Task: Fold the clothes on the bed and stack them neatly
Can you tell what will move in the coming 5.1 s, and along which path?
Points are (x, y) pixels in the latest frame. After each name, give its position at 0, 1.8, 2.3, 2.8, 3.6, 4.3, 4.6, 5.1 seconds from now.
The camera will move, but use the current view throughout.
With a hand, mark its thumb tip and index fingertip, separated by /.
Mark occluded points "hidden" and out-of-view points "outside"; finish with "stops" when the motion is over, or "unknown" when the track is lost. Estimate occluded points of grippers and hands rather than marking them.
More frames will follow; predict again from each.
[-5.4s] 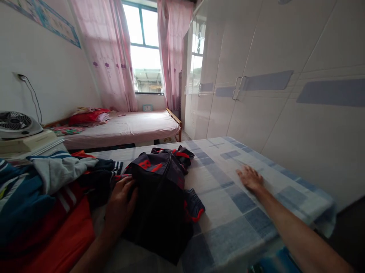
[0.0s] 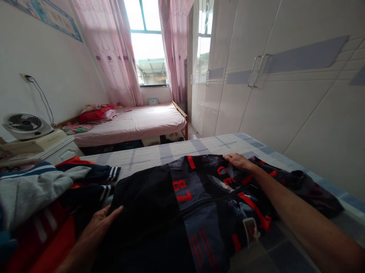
black hooded jacket with red and grey print: (197, 209) (181, 206) (185, 111) (183, 181) (184, 184) (186, 199) stops
left hand: (128, 208)/(128, 208) (105, 183)/(104, 181) unknown

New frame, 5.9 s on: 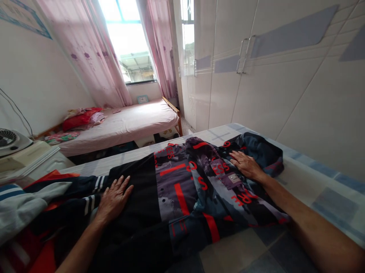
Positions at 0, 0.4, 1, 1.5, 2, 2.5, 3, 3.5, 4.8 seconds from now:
black hooded jacket with red and grey print: (182, 199) (181, 198) (190, 194) (189, 195) (186, 199) (183, 200) (182, 197) (184, 199) (186, 205)
left hand: (129, 191)/(128, 180) (155, 171)/(154, 167) (193, 140)/(192, 142) (179, 137)/(180, 132) (128, 186)/(128, 191) (128, 214)/(133, 197) (143, 236)/(147, 212) (124, 175)/(129, 167) (101, 216)/(110, 212)
right hand: (231, 161)/(229, 155) (231, 161)/(229, 155) (232, 161)/(229, 155) (243, 160)/(237, 167) (230, 195)/(227, 200) (225, 191)/(220, 188) (206, 213)/(193, 194) (199, 146)/(197, 142) (224, 169)/(222, 168)

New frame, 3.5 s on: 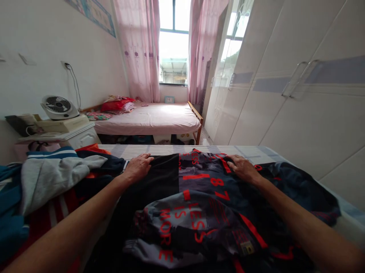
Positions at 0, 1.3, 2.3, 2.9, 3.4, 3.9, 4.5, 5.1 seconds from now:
black hooded jacket with red and grey print: (202, 212) (207, 220) (202, 218) (205, 218) (202, 219) (211, 220) (224, 234) (205, 214)
left hand: (150, 166)/(155, 160) (126, 199)/(133, 199) (168, 200)/(162, 184) (168, 200)/(162, 185) (167, 199)/(161, 185) (194, 253)/(194, 218) outside/(223, 241) (132, 189)/(135, 183)
right hand: (228, 161)/(225, 156) (255, 196)/(251, 193) (206, 161)/(207, 160) (218, 166)/(216, 166) (245, 168)/(239, 161) (271, 260)/(250, 252) (254, 197)/(245, 195) (231, 171)/(227, 173)

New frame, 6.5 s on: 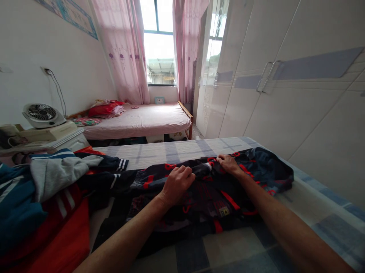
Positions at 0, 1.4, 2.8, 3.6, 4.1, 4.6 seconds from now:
black hooded jacket with red and grey print: (194, 196) (191, 196) (192, 197) (141, 216) (146, 215) (171, 206)
left hand: (192, 177)/(192, 178) (170, 198)/(169, 182) (193, 193)/(190, 178) (154, 200)/(162, 190) (95, 269)/(111, 248) unknown
right hand: (217, 158)/(216, 162) (287, 158)/(283, 157) (248, 180)/(251, 186) (114, 190)/(113, 177) (168, 164)/(172, 160) (215, 199)/(208, 196)

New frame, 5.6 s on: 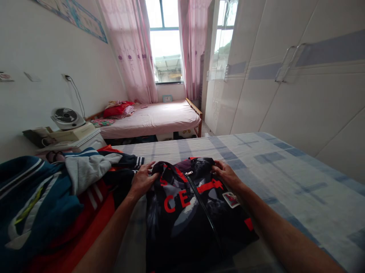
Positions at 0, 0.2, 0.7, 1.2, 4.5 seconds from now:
black hooded jacket with red and grey print: (195, 211) (196, 211) (196, 208) (195, 209) (284, 175)
left hand: (158, 172)/(155, 164) (157, 165)/(157, 166) (165, 174)/(166, 164) (166, 191)/(162, 177) (172, 221)/(184, 211)
right hand: (211, 166)/(209, 163) (211, 168)/(209, 163) (209, 163)/(207, 160) (209, 164)/(209, 164) (290, 174)/(306, 163)

